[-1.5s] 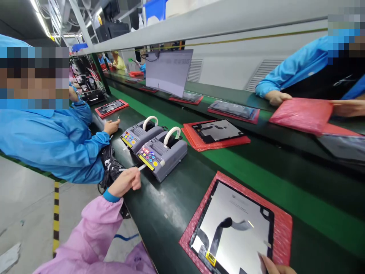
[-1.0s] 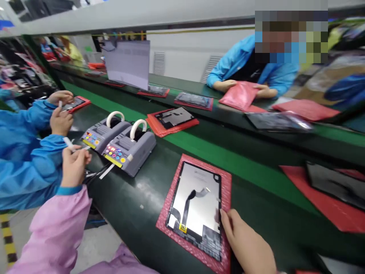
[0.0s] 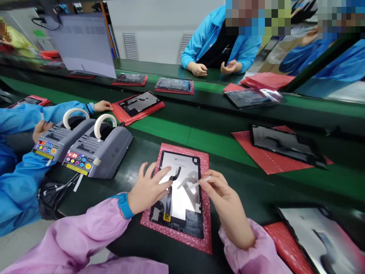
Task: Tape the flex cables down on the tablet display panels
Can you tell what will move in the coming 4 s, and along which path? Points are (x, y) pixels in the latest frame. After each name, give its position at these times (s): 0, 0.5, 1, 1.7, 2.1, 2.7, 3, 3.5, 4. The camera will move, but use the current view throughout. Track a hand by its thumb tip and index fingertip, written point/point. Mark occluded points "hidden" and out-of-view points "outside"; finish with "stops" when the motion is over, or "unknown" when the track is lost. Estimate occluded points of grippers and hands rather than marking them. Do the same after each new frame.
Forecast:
strip of white tape: (200, 182) (179, 190) (157, 179) (170, 182) (168, 182) (168, 183) (167, 183) (167, 183) hidden
left hand: (167, 190)/(172, 184) (162, 186)/(170, 180) (163, 185)/(164, 178) (162, 184)/(169, 179) (162, 181)/(168, 180) (168, 187)/(167, 181) (168, 187)/(166, 176) (163, 193)/(169, 188) (164, 182)/(166, 186)
right hand: (201, 181)/(201, 186) (179, 188)/(181, 193) (160, 177)/(158, 180) (170, 179)/(174, 185) (167, 180)/(170, 184) (168, 179)/(170, 183) (167, 180)/(169, 183) (170, 171)/(174, 165) (168, 173)/(169, 175)

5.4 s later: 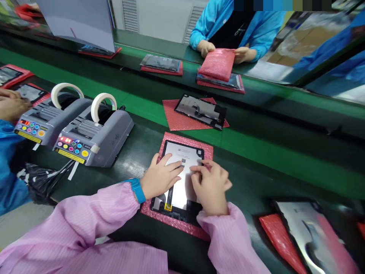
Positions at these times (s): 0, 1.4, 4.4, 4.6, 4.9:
tablet display panel with flex cable: (201, 111) (211, 150) (178, 183) stops
red bubble-wrap sleeve: (191, 115) (170, 122) (179, 186) stops
strip of white tape: hidden hidden outside outside (180, 192)
left hand: (181, 178)/(184, 168) (191, 142)/(193, 142) (31, 142)/(13, 138) (18, 157)/outside (165, 198)/(179, 203)
right hand: (199, 174)/(193, 170) (236, 159)/(229, 159) unknown

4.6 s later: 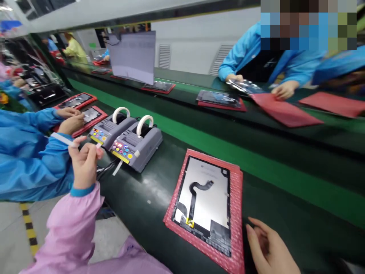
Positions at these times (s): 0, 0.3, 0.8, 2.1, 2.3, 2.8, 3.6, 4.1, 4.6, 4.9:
strip of white tape: (63, 140) (206, 202) (231, 189) (193, 183) (192, 184) (192, 184) hidden hidden hidden hidden
left hand: (98, 148)/(87, 139) (191, 205)/(205, 214) (185, 195)/(199, 193) (191, 188)/(191, 173) (191, 190)/(192, 173) (181, 187)/(193, 181) (181, 192)/(194, 185) (189, 190)/(200, 183) (201, 193)/(206, 185) (199, 191)/(207, 184)
right hand: (247, 228)/(249, 222) (211, 215)/(210, 202) (232, 188)/(232, 196) (190, 183)/(193, 188) (190, 180)/(197, 175) (210, 176)/(203, 174) (200, 180)/(198, 172) (202, 180)/(203, 170) (216, 175)/(227, 174) (208, 175)/(218, 175)

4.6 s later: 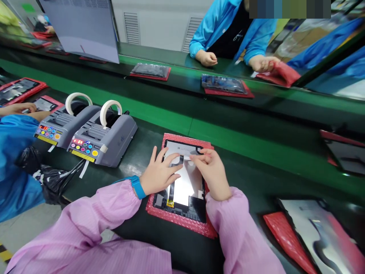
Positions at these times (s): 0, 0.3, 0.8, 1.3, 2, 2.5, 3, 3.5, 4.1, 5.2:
tablet display panel with flex cable: (348, 156) (348, 156) (348, 156) (348, 156) (312, 136) (299, 128) (233, 178) (213, 208) (209, 189) (182, 184)
red bubble-wrap sleeve: (342, 152) (342, 152) (342, 152) (342, 152) (300, 133) (289, 128) (211, 143) (204, 165) (170, 186) (182, 187)
left hand: (179, 176)/(183, 167) (177, 174)/(184, 166) (178, 174)/(184, 166) (180, 173)/(186, 162) (183, 179)/(190, 161) (187, 176)/(190, 161) (236, 209)/(197, 146) (198, 173)/(193, 162) (166, 158)/(163, 160) (125, 185)/(129, 175)
right hand: (190, 156)/(201, 153) (184, 157)/(193, 155) (183, 158)/(193, 156) (207, 161)/(213, 157) unknown

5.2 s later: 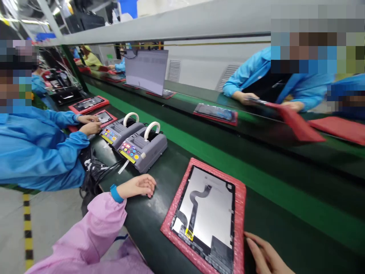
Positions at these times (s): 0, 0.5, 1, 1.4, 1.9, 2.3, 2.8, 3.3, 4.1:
strip of white tape: (123, 167) (99, 153) (85, 134) (207, 212) (195, 191) (193, 191) (192, 192) (192, 192) hidden
left hand: (151, 190)/(153, 184) (101, 155)/(103, 165) (113, 145)/(105, 138) (202, 219)/(208, 226) (187, 190)/(193, 167) (190, 199)/(195, 174) (190, 195)/(193, 176) (191, 187)/(198, 180) (201, 205)/(209, 194)

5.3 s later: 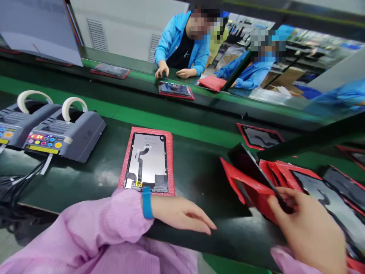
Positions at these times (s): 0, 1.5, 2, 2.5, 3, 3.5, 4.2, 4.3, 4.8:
tablet display panel with flex cable: (258, 175) hidden (150, 160) (157, 156) (150, 163) stops
red bubble-wrap sleeve: (250, 190) (146, 168) (145, 171) stops
strip of white tape: hidden (48, 165) (48, 165) (48, 165) (48, 165) (8, 159) (137, 159) (134, 158) (140, 155)
left hand: (211, 232)/(221, 232) (138, 159)/(135, 161) (131, 151)/(130, 148) (131, 144)/(129, 145) (122, 151)/(121, 153) (15, 161)/(19, 178) (130, 172)/(133, 178) (136, 169)/(140, 171) (127, 163)/(138, 159)

